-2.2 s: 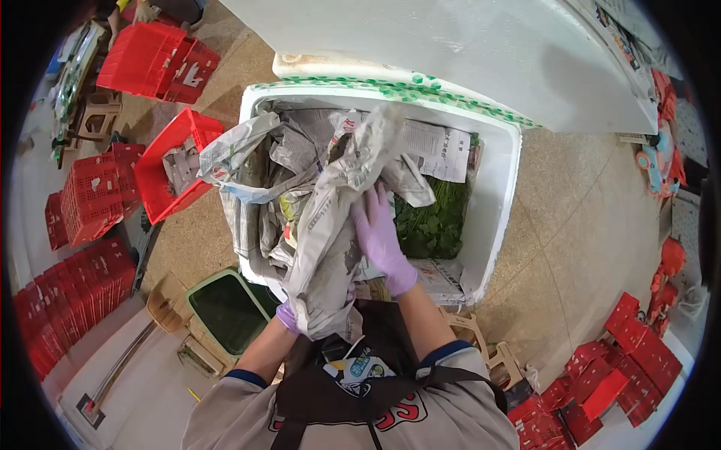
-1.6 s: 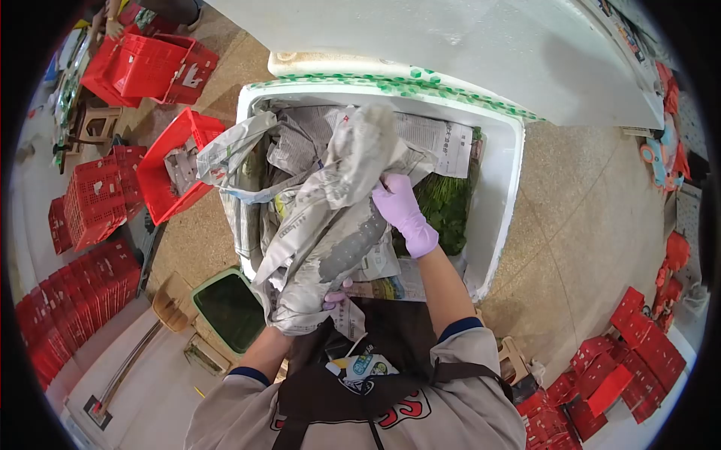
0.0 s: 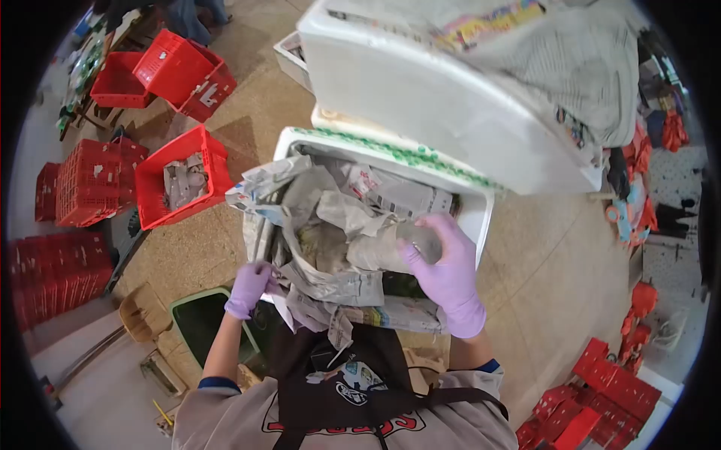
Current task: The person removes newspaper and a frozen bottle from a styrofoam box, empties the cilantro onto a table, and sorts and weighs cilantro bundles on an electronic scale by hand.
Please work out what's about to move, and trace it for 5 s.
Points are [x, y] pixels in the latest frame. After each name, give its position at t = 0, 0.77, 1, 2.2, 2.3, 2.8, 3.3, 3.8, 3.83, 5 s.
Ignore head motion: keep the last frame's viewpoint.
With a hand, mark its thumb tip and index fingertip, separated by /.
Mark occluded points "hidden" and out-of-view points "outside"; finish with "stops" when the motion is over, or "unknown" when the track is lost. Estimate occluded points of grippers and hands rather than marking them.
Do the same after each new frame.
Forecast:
frozen plastic bottle: [400, 247] [263, 223] [207, 190] [100, 183] [181, 178] stops
crumpled newspaper wrapping: [321, 247] [300, 246] [261, 248] [245, 242] [245, 244] [306, 239] [353, 265] [385, 275] [376, 274] [220, 180]
left hand: [278, 271]/[278, 269] [325, 264]/[327, 258] [274, 265]/[274, 258] [293, 277]/[281, 249] [281, 274]/[254, 234] [298, 233]/[311, 218] [372, 289]/[360, 265] [324, 246]/[288, 215] [322, 245]/[290, 218] [242, 246]/[227, 222]
right hand: [404, 242]/[421, 225] [268, 194]/[293, 163] [215, 141]/[241, 108] [126, 175]/[138, 148] [200, 149]/[210, 113] [308, 245]/[310, 228] [377, 281]/[364, 274] [413, 264]/[411, 257] [405, 264]/[404, 258] [234, 236]/[233, 177]

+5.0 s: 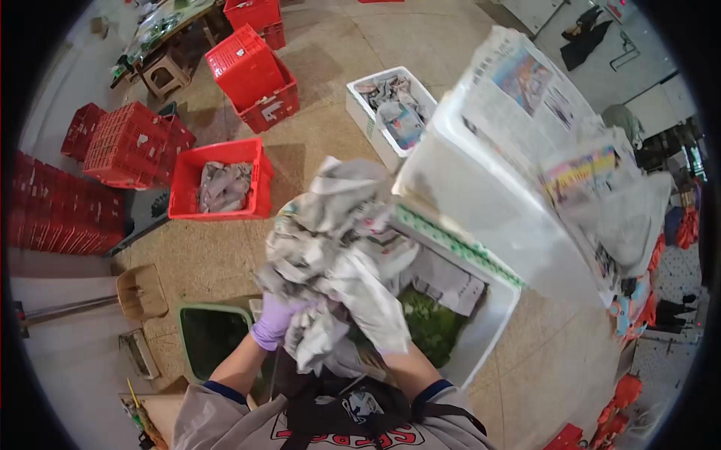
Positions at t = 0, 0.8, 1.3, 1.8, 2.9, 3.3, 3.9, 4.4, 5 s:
crumpled newspaper wrapping: [332, 253] [420, 89] [420, 89] [420, 89] [420, 89] [420, 89] [420, 89] hidden hidden
damp newspaper sheet: [445, 279] [408, 263] [437, 263] [440, 266] [423, 257] [406, 267] [370, 195] hidden hidden
large pile of cilantro: [428, 324] [428, 324] [428, 324] [428, 324] [428, 324] [428, 324] [428, 324] [428, 324] [402, 302]
left hand: [309, 299]/[294, 270] [394, 205]/[397, 178] [396, 243]/[402, 234] [410, 260]/[419, 248] [401, 247]/[401, 242] [346, 256]/[354, 247] [345, 186]/[347, 171] [356, 186]/[355, 172] [465, 390]/[458, 362]
right hand: [334, 308]/[347, 255] [434, 285]/[455, 267] [430, 281]/[457, 264] [444, 267]/[446, 264] [411, 250]/[416, 244] [368, 285]/[383, 264] [358, 252]/[400, 219] [498, 338]/[509, 338] [473, 348]/[463, 343]

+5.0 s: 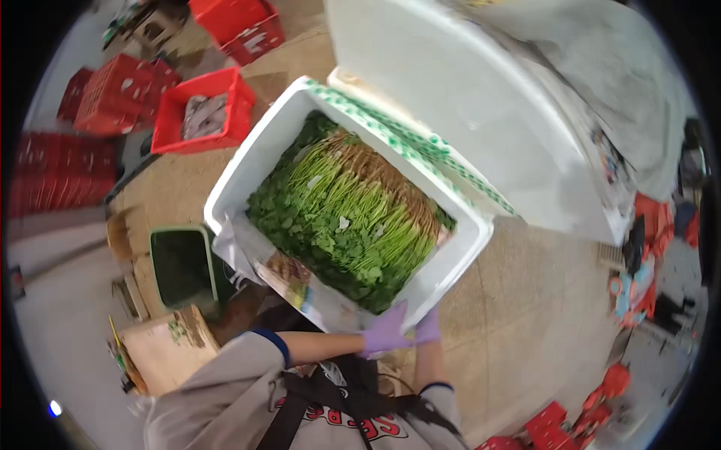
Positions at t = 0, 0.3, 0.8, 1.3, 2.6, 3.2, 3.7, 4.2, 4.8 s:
newspaper liner with color print: [287, 281] [293, 280] [249, 296] [261, 446] [205, 429] [205, 429] [188, 408] [143, 432] [172, 358]
white styrofoam box with green tape: [349, 214] [345, 211] [296, 273] [144, 441] [163, 449] [112, 434] [123, 330] [120, 344] [148, 310]
large pile of cilantro: [347, 216] [351, 211] [316, 211] hidden hidden [185, 388] stops
left hand: [412, 337]/[407, 298] [393, 336]/[395, 304] [333, 414]/[316, 399] outside outside [146, 448]/[133, 435] [202, 404]/[181, 402] [148, 413]/[145, 412] [190, 328]/[175, 313]
right hand: [432, 285]/[423, 278] [430, 275]/[420, 268] [369, 290]/[365, 278] outside/[154, 432] outside [131, 422]/[116, 399] [180, 349]/[167, 320] [181, 366]/[166, 338] [240, 370]/[249, 352]

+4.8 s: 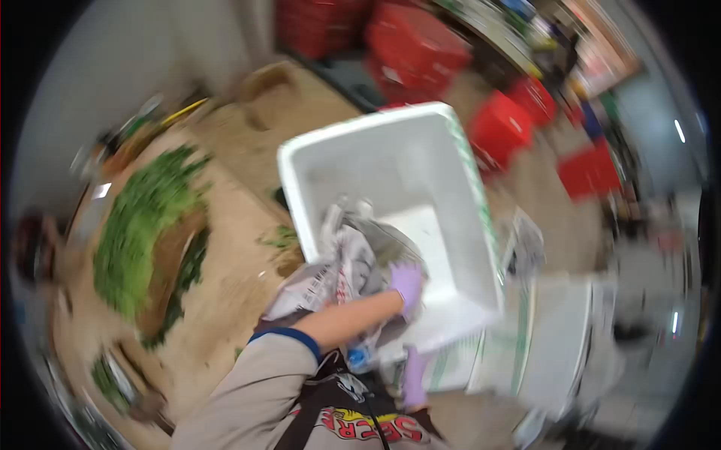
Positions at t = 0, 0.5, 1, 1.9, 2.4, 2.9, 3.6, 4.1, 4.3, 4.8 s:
newspaper liner with color print: [349, 270] [498, 210] [510, 278] [515, 346] [480, 219] [522, 155] [558, 199] [538, 242] [524, 244] [502, 246]
newspaper with yellow and pink advert: hidden [603, 360] [603, 360] [603, 360] [603, 360] [643, 319] [577, 207] [552, 249] [539, 255] [520, 259]
white styrofoam box with green tape: [389, 225] [506, 202] [498, 252] outside outside stops
left hand: [418, 286]/[414, 264] [371, 242]/[376, 232] [482, 265]/[524, 249] [505, 337]/[507, 334] [465, 215]/[466, 212] [512, 149]/[511, 154] [553, 202]/[552, 208] [541, 240]/[548, 245] [524, 241]/[529, 247] [504, 243]/[502, 244]
right hand: [405, 343]/[412, 337] [485, 266]/[476, 262] [457, 355]/[468, 353] outside [585, 388]/[608, 391] [647, 320]/[649, 319] [558, 207]/[565, 219] [531, 252]/[529, 258] [517, 254]/[519, 261] [499, 251]/[498, 257]

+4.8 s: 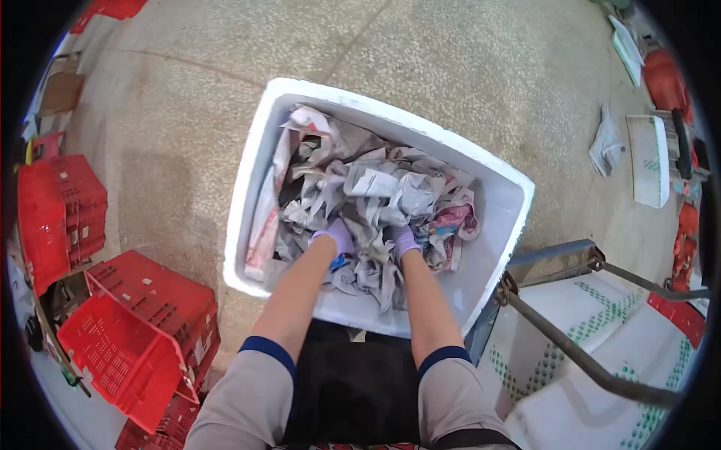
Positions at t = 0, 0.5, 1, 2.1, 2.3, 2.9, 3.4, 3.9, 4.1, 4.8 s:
newspaper liner with color print: [355, 231] [401, 247] [401, 247] hidden hidden hidden hidden hidden hidden hidden
newspaper with yellow and pink advert: [406, 197] [506, 298] hidden hidden hidden hidden hidden hidden hidden hidden
left hand: [351, 249]/[350, 230] [212, 433]/[206, 423] outside outside outside outside outside outside outside outside
right hand: [373, 235]/[384, 217] outside outside outside outside outside outside outside outside outside

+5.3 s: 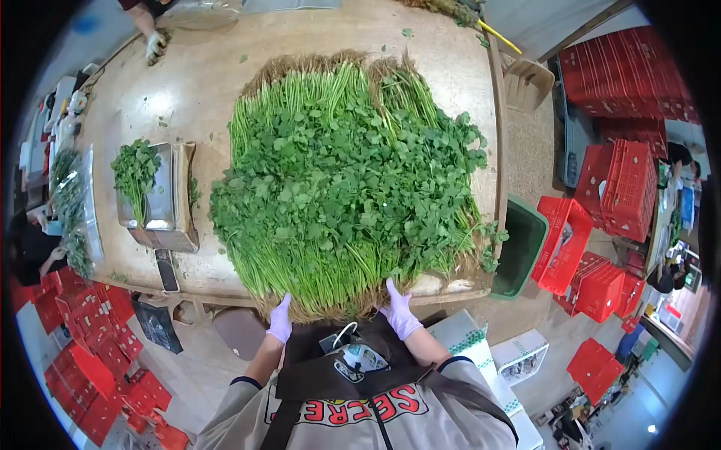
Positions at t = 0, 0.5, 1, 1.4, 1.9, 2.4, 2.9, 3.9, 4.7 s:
large pile of cilantro: [344, 214] [330, 140] [307, 215] [306, 217] [309, 218] [298, 216] [303, 218] [320, 216] [320, 216]
small bunch of cilantro: hidden hidden [456, 167] [456, 167] [495, 149] [564, 160] [626, 152] [407, 223] hidden
left hand: [288, 294]/[289, 292] [257, 193]/[263, 208] [247, 277]/[250, 283] [246, 276]/[249, 282] [246, 278]/[249, 282] [247, 276]/[251, 281] [248, 275]/[247, 283] [227, 240]/[216, 236] [218, 256]/[218, 248]
right hand: [387, 279]/[403, 285] [366, 199]/[378, 196] [353, 289]/[360, 294] [435, 162]/[478, 157] [476, 170]/[482, 162] [529, 187]/[534, 174] [560, 165]/[572, 133] [393, 294]/[413, 288] [341, 351]/[343, 352]

